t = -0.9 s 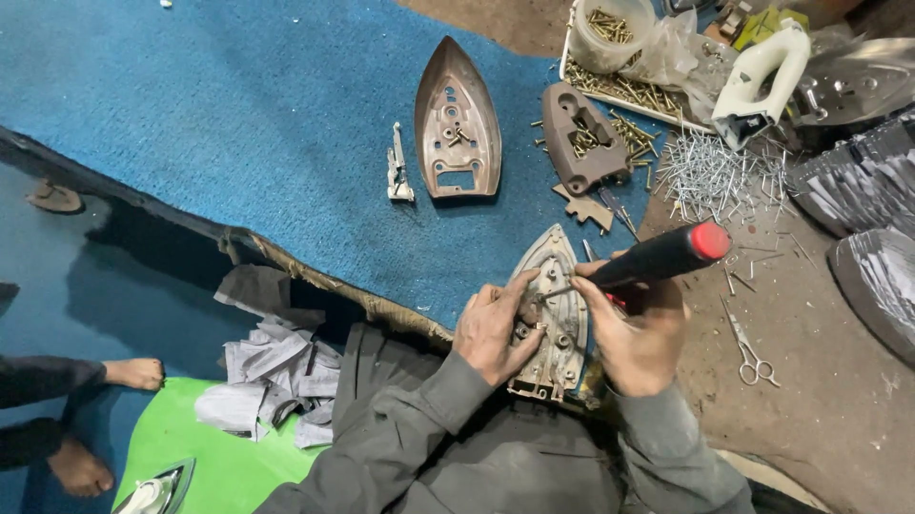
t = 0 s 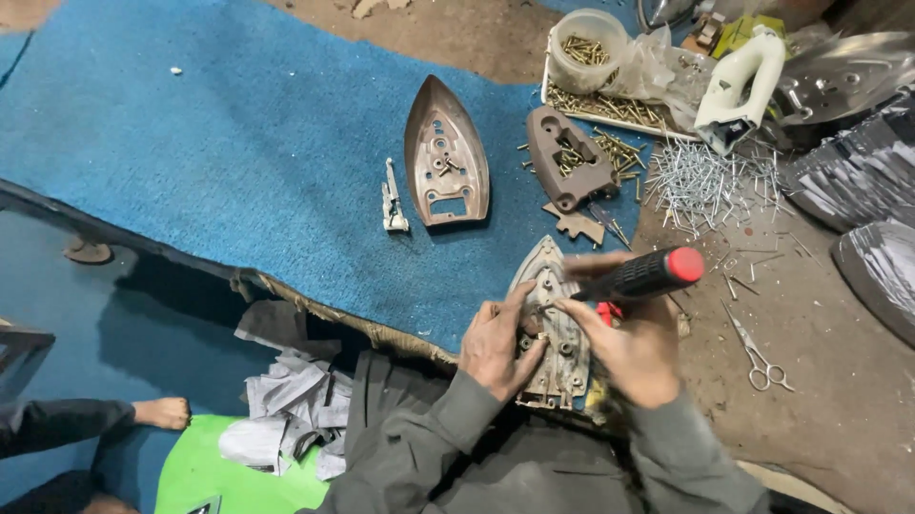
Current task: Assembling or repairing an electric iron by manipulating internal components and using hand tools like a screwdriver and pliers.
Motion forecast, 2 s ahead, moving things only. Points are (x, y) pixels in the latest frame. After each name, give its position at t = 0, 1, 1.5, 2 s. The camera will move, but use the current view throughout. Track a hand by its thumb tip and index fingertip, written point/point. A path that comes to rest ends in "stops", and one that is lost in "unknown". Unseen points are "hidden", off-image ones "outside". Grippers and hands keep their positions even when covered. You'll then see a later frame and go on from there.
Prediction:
black screwdriver with red cap: (632, 280) (658, 227) (634, 233) (635, 251)
right hand: (556, 303)/(597, 249) (674, 263)/(642, 247) (562, 229)/(584, 193) (601, 282)/(616, 188)

